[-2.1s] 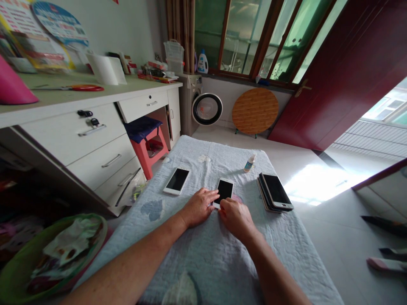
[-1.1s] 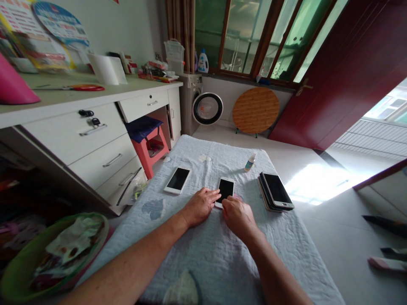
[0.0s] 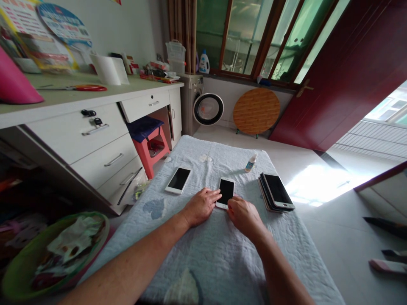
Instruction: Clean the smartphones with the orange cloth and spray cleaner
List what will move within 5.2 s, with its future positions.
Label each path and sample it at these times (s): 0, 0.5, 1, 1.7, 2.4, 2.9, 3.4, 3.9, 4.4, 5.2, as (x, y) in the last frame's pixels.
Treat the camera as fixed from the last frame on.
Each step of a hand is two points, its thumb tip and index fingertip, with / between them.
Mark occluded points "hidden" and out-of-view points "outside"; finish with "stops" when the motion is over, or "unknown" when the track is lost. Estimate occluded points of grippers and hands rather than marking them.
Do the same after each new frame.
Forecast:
pink iPhone with white front: (225, 193) (226, 193) (225, 193) (226, 193) (226, 194) (225, 193) (225, 191) (220, 187) stops
small orange cloth: hidden hidden hidden hidden hidden (239, 202) (241, 205) (229, 198) (226, 200) (224, 203)
left hand: (215, 204)/(223, 196) (216, 204)/(224, 194) (215, 203)/(224, 197) (216, 204)/(224, 196) (215, 204)/(224, 197) (214, 206)/(222, 196) (221, 209)/(222, 195) (214, 206)/(221, 182) (213, 196)/(226, 188) (215, 198)/(227, 188)
right hand: (231, 208)/(230, 212) (218, 204)/(217, 207) (231, 209)/(230, 211) (222, 206)/(220, 208) (240, 203)/(241, 207) (234, 198)/(237, 204) (236, 190)/(239, 198) (223, 196)/(225, 198) (220, 198)/(221, 199) (219, 201)/(221, 206)

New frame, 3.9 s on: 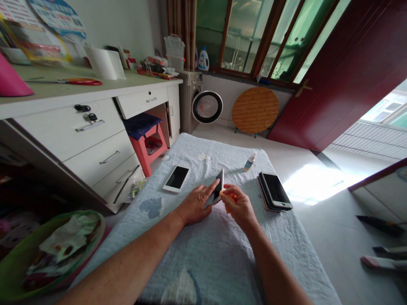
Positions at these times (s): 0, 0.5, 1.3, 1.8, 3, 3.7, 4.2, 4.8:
small orange cloth: (228, 197) (224, 199) (223, 202) (221, 205) (220, 203) (220, 203) (223, 202) (220, 203)
left hand: (212, 205)/(220, 180) (211, 195)/(224, 187) (213, 197)/(225, 187) (214, 192)/(222, 187) (218, 194)/(224, 190) stops
right hand: (222, 195)/(224, 197) (219, 197)/(220, 198) (218, 200)/(219, 205) (218, 205)/(219, 211) (216, 204)/(218, 207) (217, 204)/(218, 207) (218, 199)/(220, 203) (217, 203)/(219, 207)

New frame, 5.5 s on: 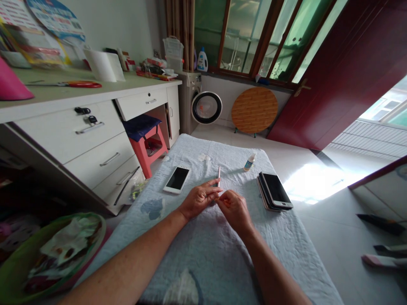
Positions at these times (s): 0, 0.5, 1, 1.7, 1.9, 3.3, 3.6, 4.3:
pink iPhone with white front: (219, 184) (217, 183) (214, 184) (218, 191) (219, 193) (222, 195) stops
left hand: (219, 195)/(224, 191) (216, 194)/(222, 190) (214, 192)/(216, 183) (213, 201)/(213, 178) (215, 208)/(216, 179) (219, 213)/(215, 202) (219, 210)/(215, 202) (217, 212)/(218, 196)
right hand: (217, 199)/(220, 203) (217, 203)/(219, 206) (218, 204)/(216, 201) (225, 196)/(227, 201) (225, 196)/(224, 199) (228, 194)/(222, 194) (219, 203)/(215, 207) (229, 199)/(225, 202)

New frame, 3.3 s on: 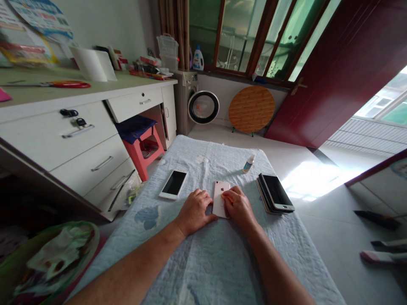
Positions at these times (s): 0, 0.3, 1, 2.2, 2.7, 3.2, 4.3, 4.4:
small orange cloth: (226, 199) (219, 209) (229, 204) (232, 210) (223, 211) (225, 198) (230, 215) (231, 214)
left hand: (218, 218)/(214, 207) (219, 215)/(214, 206) (217, 217)/(217, 200) stops
right hand: (227, 198)/(221, 198) (219, 208)/(214, 212) (228, 203)/(224, 206) (234, 213)/(228, 212) (223, 212)/(218, 215) (226, 198)/(223, 201) (231, 217)/(225, 220) (233, 216)/(227, 219)

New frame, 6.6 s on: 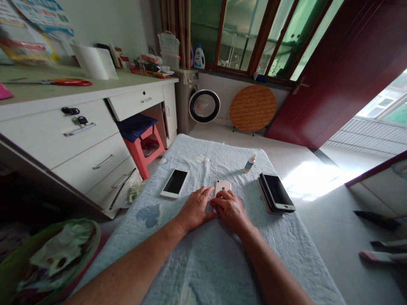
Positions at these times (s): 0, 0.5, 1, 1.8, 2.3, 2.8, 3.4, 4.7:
small orange cloth: (214, 204) (217, 194) (219, 187) (219, 187) (220, 185) stops
left hand: (218, 215)/(217, 190) (218, 215)/(216, 198) (219, 216)/(221, 201) stops
right hand: (215, 204)/(208, 204) (217, 190)/(212, 192) (220, 182)/(217, 184) (220, 185)/(218, 188) (220, 182)/(219, 186) (218, 190)/(212, 192) (226, 182)/(225, 186) (223, 186)/(219, 188)

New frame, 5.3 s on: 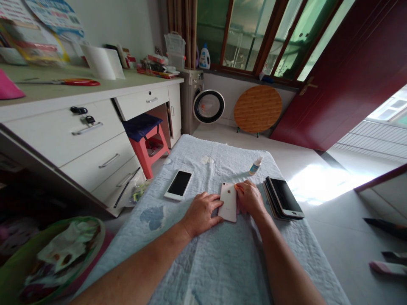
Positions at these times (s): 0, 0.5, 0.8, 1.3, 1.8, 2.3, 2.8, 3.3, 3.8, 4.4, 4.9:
small orange cloth: (237, 188) (232, 199) (228, 204) (233, 187) (236, 194) (235, 208) (233, 210) (230, 213) (234, 188) (224, 202) (234, 202)
left hand: (223, 221)/(225, 204) (224, 221)/(225, 205) (225, 220)/(226, 205) (223, 221)/(225, 205) (224, 221)/(225, 204) (223, 220)/(224, 204) (224, 220)/(224, 205) (223, 220)/(225, 204) (223, 220)/(225, 205) (226, 220)/(222, 193) (223, 221)/(223, 200)
right hand: (238, 188)/(235, 191) (232, 200)/(230, 202) (229, 205)/(225, 208) (232, 183)/(229, 186) (237, 190)/(237, 192) (238, 206)/(237, 208) (233, 224)/(232, 230) (232, 211)/(230, 215) (235, 185)/(232, 188) (224, 202)/(219, 205) (234, 202)/(230, 205)

